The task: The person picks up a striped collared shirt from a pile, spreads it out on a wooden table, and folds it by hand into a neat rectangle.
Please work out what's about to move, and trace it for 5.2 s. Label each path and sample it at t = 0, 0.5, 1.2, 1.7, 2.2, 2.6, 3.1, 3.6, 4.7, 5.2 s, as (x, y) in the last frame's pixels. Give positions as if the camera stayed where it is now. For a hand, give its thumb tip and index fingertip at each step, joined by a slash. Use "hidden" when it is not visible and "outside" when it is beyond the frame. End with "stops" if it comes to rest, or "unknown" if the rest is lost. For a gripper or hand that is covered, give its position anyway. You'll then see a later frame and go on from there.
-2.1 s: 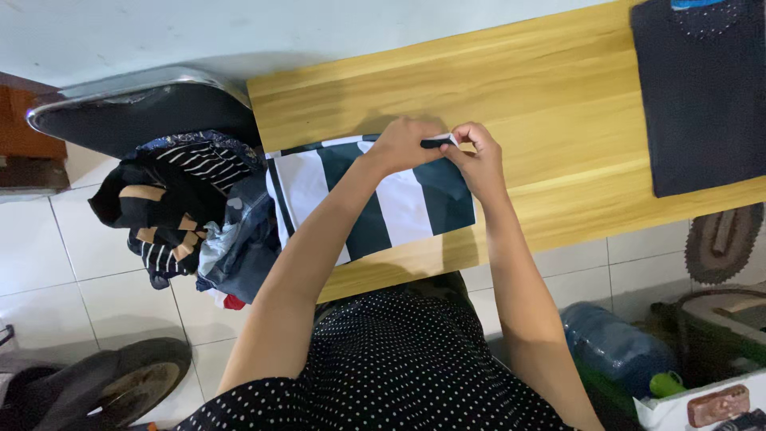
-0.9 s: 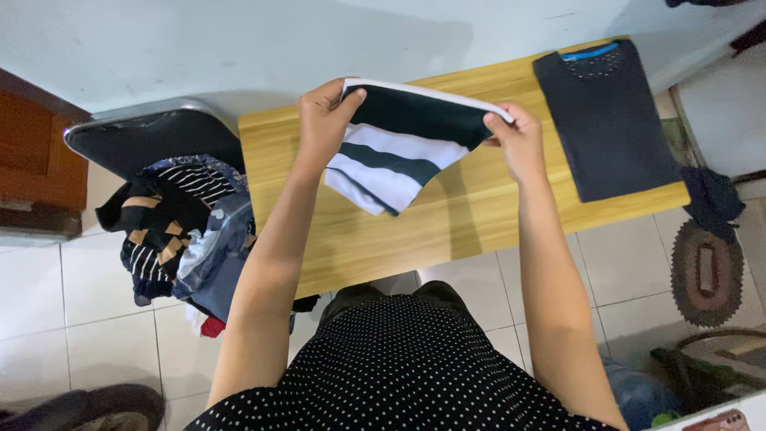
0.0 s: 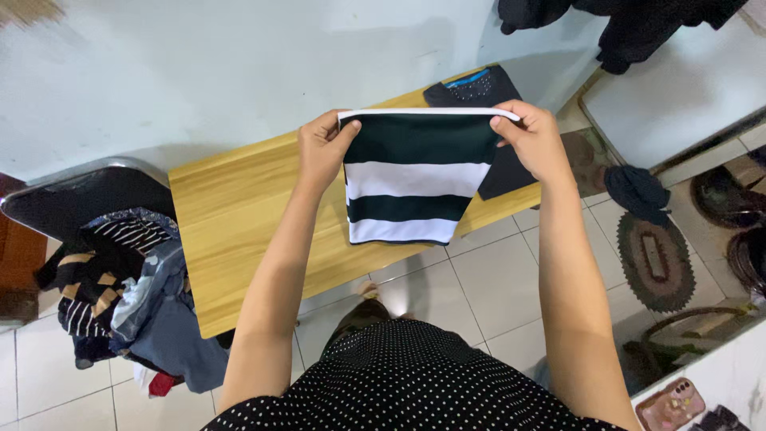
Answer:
green and white striped collared shirt: (413, 180) (422, 91) (406, 108) (409, 155) (409, 173) (409, 173) (414, 178) (407, 171) (411, 164) (455, 137)
left hand: (356, 122)/(359, 118) (374, 28)/(373, 25) (367, 119)/(371, 113) (392, 218)/(396, 211) (395, 245)/(390, 235) (396, 230)/(389, 232) (401, 246)/(395, 245) (384, 210)/(371, 209) (394, 181)/(386, 162) (435, 155)/(430, 138)
right hand: (492, 119)/(489, 116) (491, 26)/(487, 25) (464, 88)/(461, 83) (472, 190)/(467, 186) (471, 216)/(465, 209) (467, 202)/(470, 201) (475, 207)/(478, 206) (456, 180)/(459, 171) (441, 162)/(438, 147) (487, 137)/(484, 120)

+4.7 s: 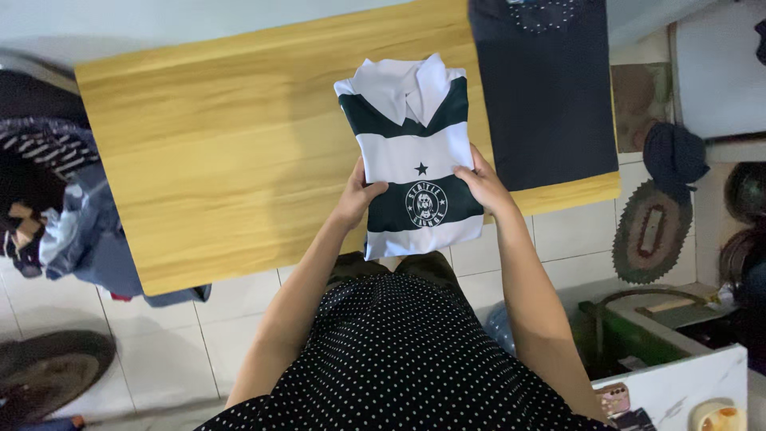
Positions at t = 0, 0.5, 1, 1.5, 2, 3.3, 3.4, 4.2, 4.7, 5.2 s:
green and white striped collared shirt: (414, 159) (484, 141) (573, 107) (590, 74) (577, 85) (579, 86) (579, 86) (569, 84) (566, 76) (568, 70)
left hand: (387, 186)/(381, 150) (451, 168)/(449, 135) (546, 139)/(536, 96) (561, 107)/(540, 73) (548, 144)/(533, 137) (580, 161)/(570, 125) (577, 160)/(569, 125) (566, 16)/outside (531, 12)/(524, 18) outside
right hand: (455, 169)/(456, 139) (529, 159)/(533, 125) (619, 123)/(621, 91) (647, 79)/(647, 53) (630, 116)/(644, 85) (595, 140)/(605, 109) (594, 140)/(603, 109) outside outside outside

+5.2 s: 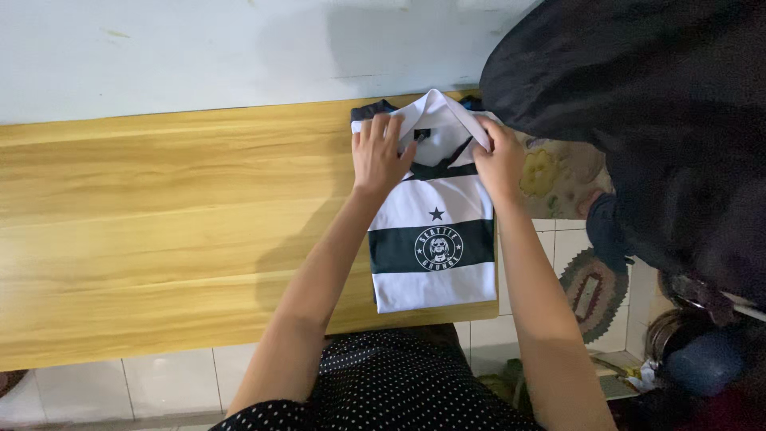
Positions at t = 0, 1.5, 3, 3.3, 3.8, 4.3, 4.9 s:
left hand: (412, 146)/(399, 119) (376, 133)/(373, 121) (439, 134)/(435, 120) (474, 149)/(475, 134) (468, 165)/(469, 157) (440, 137)/(438, 120) (379, 116)/(386, 108)
right hand: (478, 143)/(481, 118) (509, 139)/(509, 120) (494, 114)/(512, 105) (495, 127)/(498, 132) (503, 114)/(517, 113) (483, 112)/(503, 100) (497, 107)/(507, 97)

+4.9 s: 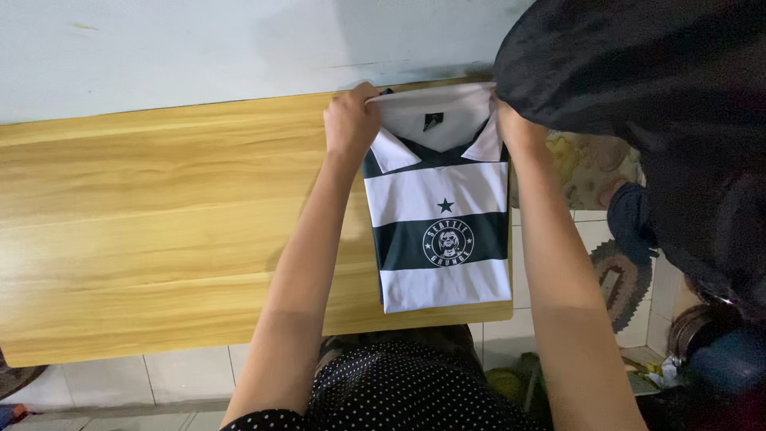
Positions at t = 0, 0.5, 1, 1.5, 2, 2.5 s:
green and white striped collared shirt: (439, 200) (440, 198) (427, 189) stops
left hand: (367, 103)/(376, 94) (373, 86)/(370, 80) (413, 191)/(395, 154) (415, 241)/(389, 204) (390, 274)/(367, 244) (346, 322)/(313, 303)
right hand: (496, 91)/(507, 80) (500, 85)/(513, 79) (464, 172)/(477, 142) (451, 229)/(466, 198) (457, 253)/(467, 229) (412, 302)/(415, 277)

